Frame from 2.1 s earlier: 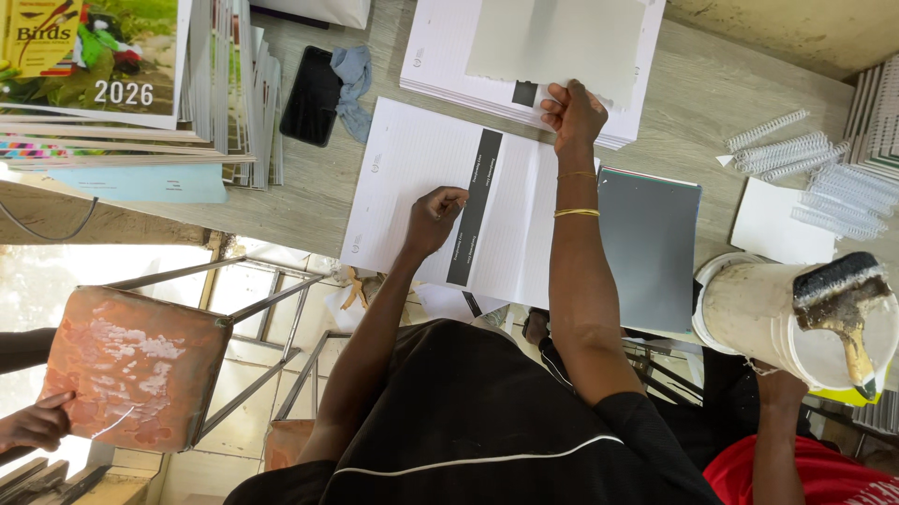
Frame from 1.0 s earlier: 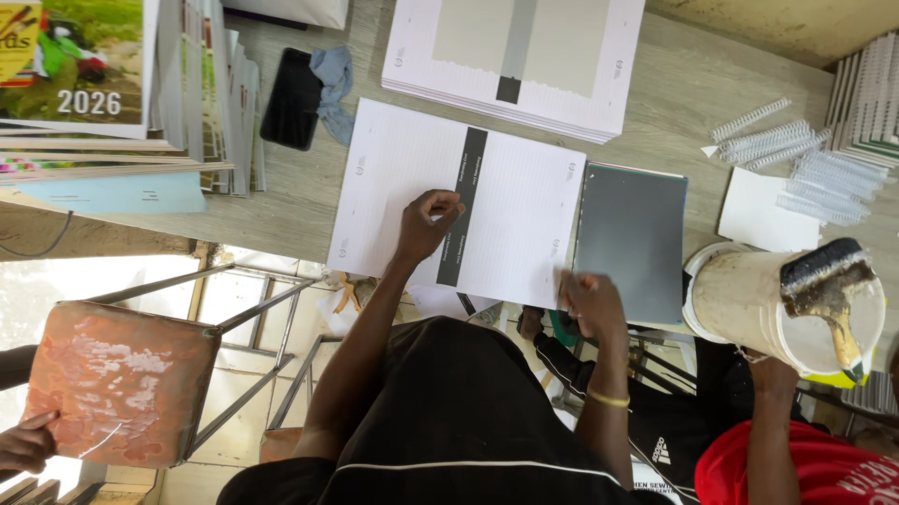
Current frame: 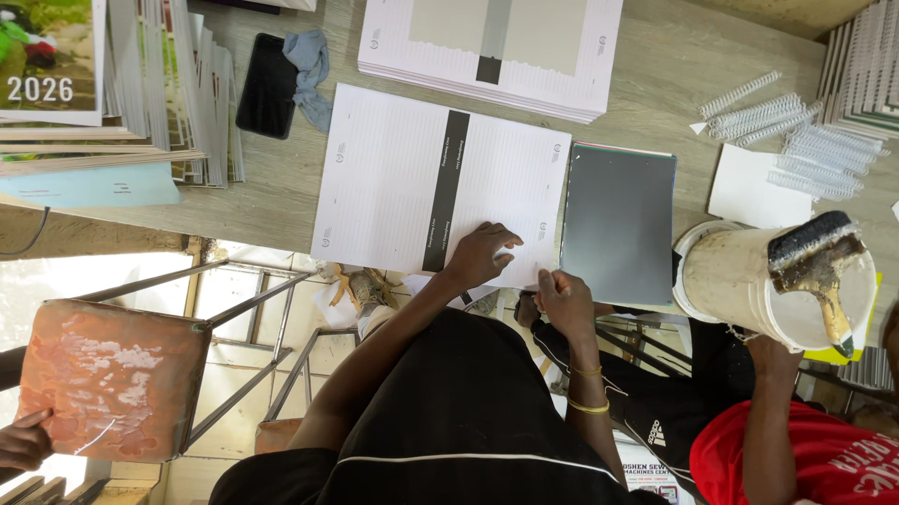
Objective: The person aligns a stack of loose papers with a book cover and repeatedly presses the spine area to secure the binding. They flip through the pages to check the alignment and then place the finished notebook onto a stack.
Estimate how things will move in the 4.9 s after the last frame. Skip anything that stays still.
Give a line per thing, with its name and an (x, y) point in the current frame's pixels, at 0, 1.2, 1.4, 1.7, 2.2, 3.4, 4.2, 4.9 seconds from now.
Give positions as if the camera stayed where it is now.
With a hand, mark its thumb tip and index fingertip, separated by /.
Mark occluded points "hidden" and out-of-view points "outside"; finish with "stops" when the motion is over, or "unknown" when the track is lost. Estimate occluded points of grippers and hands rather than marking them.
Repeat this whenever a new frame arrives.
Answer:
left hand: (509, 256)/(519, 243) (528, 224)/(522, 192) (527, 223)/(520, 186) (526, 228)/(516, 182) (523, 231)/(514, 184) (515, 215)/(499, 161) (518, 222)/(499, 163) (512, 217)/(497, 165)
right hand: (543, 272)/(538, 298) (496, 293)/(502, 297) (499, 295)/(507, 302) (504, 292)/(514, 304) stops

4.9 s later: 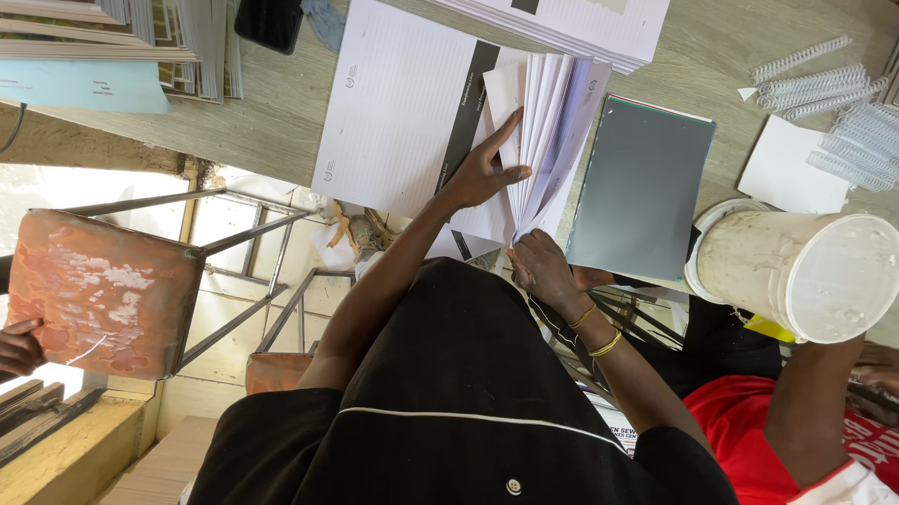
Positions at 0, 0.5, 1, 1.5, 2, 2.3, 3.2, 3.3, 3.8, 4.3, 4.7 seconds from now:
left hand: (532, 169)/(523, 109) (545, 179)/(538, 116) (538, 182)/(526, 113) (538, 180)/(526, 113) (533, 168)/(524, 109) (542, 185)/(531, 116) (533, 168)/(531, 111) (524, 169)/(542, 129) (541, 182)/(528, 116) (532, 176)/(521, 119) (530, 173)/(522, 117)

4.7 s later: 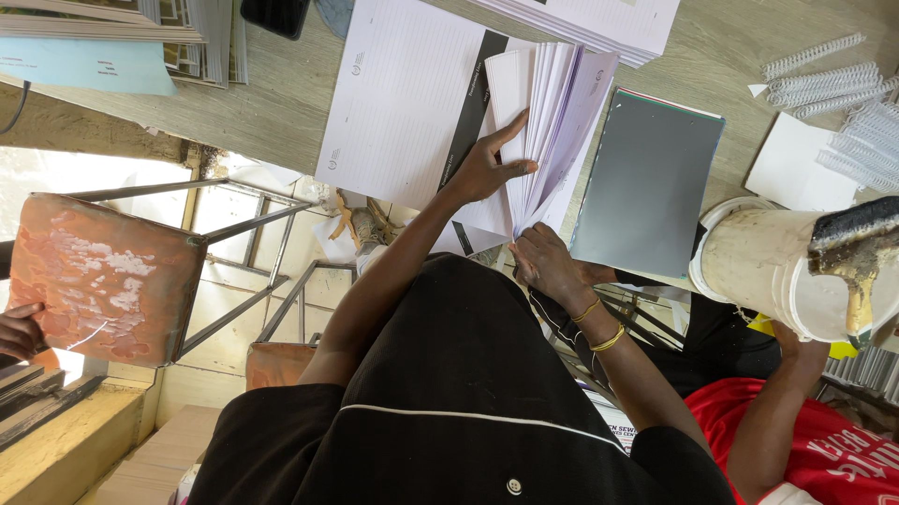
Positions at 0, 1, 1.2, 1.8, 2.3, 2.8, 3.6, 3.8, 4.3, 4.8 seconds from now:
stack of lined sheets with a black centre stripe: (471, 122) (470, 121) (470, 122) (470, 121) (470, 121) (470, 122) (465, 130) (464, 129) (448, 134) (449, 131)
lined sheet with handwriting: hidden hidden hidden hidden (581, 136) (576, 142) (553, 150) (548, 146) (529, 143) (530, 141)
left hand: (537, 165)/(529, 108) (547, 170)/(534, 102) (543, 168)/(530, 102) (546, 169)/(535, 102) (525, 160)/(527, 102) (516, 161)/(525, 96) (475, 148)/(481, 99) (451, 141)/(456, 89) (377, 119)/(374, 68) (373, 118)/(369, 67)
right hand: (509, 247)/(522, 256) (508, 248)/(522, 256) (508, 247)/(523, 258) (508, 246)/(523, 257) (511, 248)/(525, 255) (539, 231)/(544, 244) (556, 234)/(564, 248) (558, 235)/(564, 248) (561, 233)/(568, 225) (561, 233)/(576, 213)

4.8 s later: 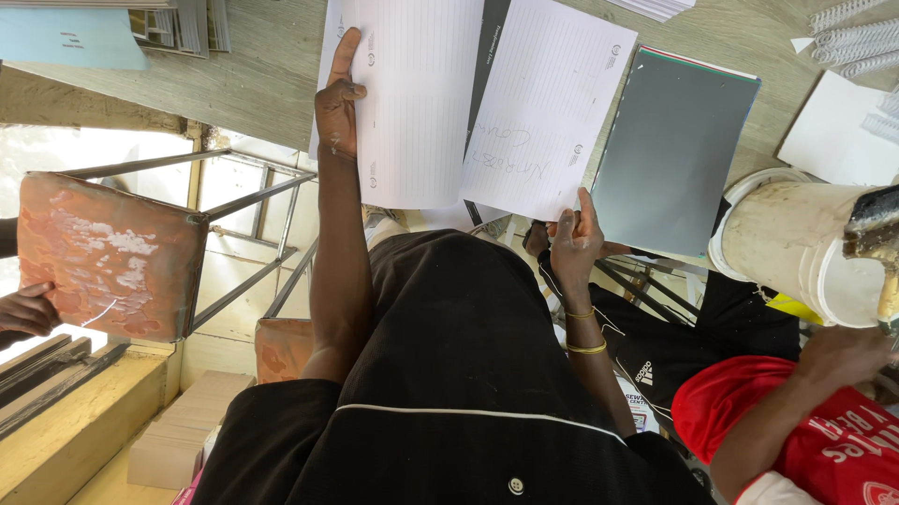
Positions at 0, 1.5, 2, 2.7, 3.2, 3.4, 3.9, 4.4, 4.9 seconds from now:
stack of lined sheets with a black centre stripe: (447, 101) (444, 107) (442, 107) (417, 104) (370, 91) (347, 95) (383, 96) (382, 97) (398, 98)
lined sheet with handwriting: (537, 109) (538, 116) (540, 114) (526, 112) (516, 94) (556, 93) (566, 118) (589, 121) (604, 129)
left hand: (363, 89)/(356, 30) (367, 92)/(361, 32) (366, 93)/(360, 34) (320, 84)/(311, 18) (256, 42)/outside (267, 53)/(265, 36) (297, 53)/outside (297, 57)/outside (300, 64)/outside
right hand: (567, 212)/(585, 189) (569, 205)/(574, 187) (541, 205)/(554, 188) (566, 192)/(581, 187) (559, 190)/(550, 202) (657, 203)/(692, 226) (637, 226)/(649, 217) (656, 219)/(665, 205) (523, 246)/(498, 206)

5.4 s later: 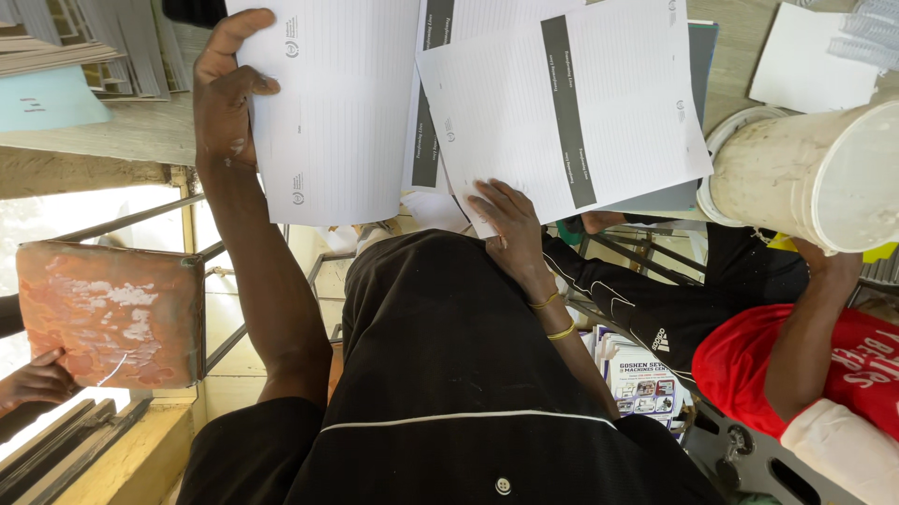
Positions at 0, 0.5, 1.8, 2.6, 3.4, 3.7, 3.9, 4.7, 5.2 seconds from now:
stack of lined sheets with a black centre stripe: (377, 104) (370, 107) (380, 105) (378, 105) (418, 102) (435, 101) (437, 96) (427, 96) (419, 93)
lined sheet with handwriting: (567, 112) (587, 79) (562, 85) (558, 91) (639, 290) (590, 315) (554, 272) hidden hidden
left hand: (269, 89)/(270, 22) (262, 92)/(263, 20) (274, 99)/(276, 32) (278, 97)/(280, 30) (295, 96)/(300, 33) (340, 98)/(349, 37) (355, 99)/(367, 42) (436, 117)/(456, 77) (484, 125)/(507, 98)
right hand: (503, 235)/(471, 197) (734, 188)/(762, 164) (681, 165)/(670, 142) (666, 179)/(656, 157) (770, 305)/(764, 281) (640, 279)/(618, 257) (592, 261)/(574, 234) (552, 199)/(546, 208) (548, 194)/(550, 224)

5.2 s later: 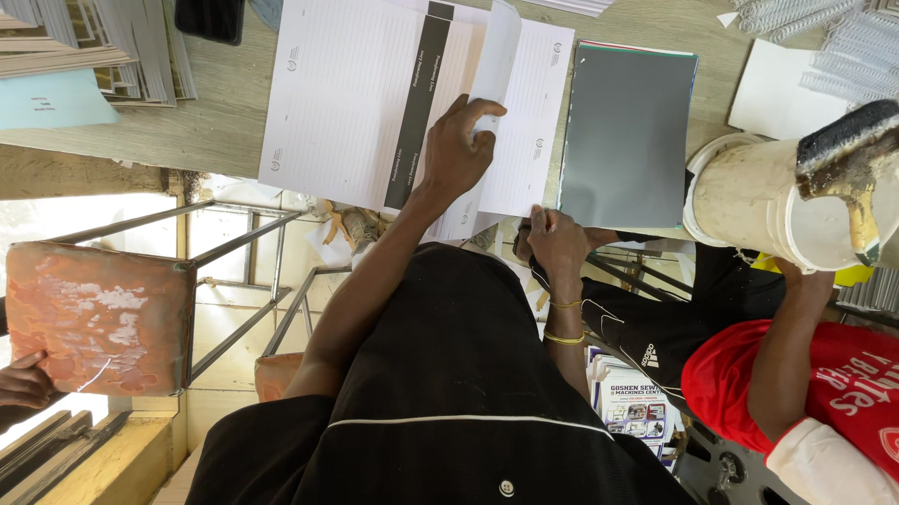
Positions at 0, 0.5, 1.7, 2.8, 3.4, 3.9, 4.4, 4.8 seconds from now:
left hand: (477, 137)/(500, 113) (488, 125)/(511, 106) (488, 129)/(506, 97) (511, 138)/(498, 94) (507, 137)/(494, 95) (515, 131)/(497, 76) (517, 138)/(492, 77) (525, 139)/(496, 77)
right hand: (538, 208)/(540, 237) (537, 207)/(537, 237) (487, 220)/(493, 229) (496, 219)/(507, 234) stops

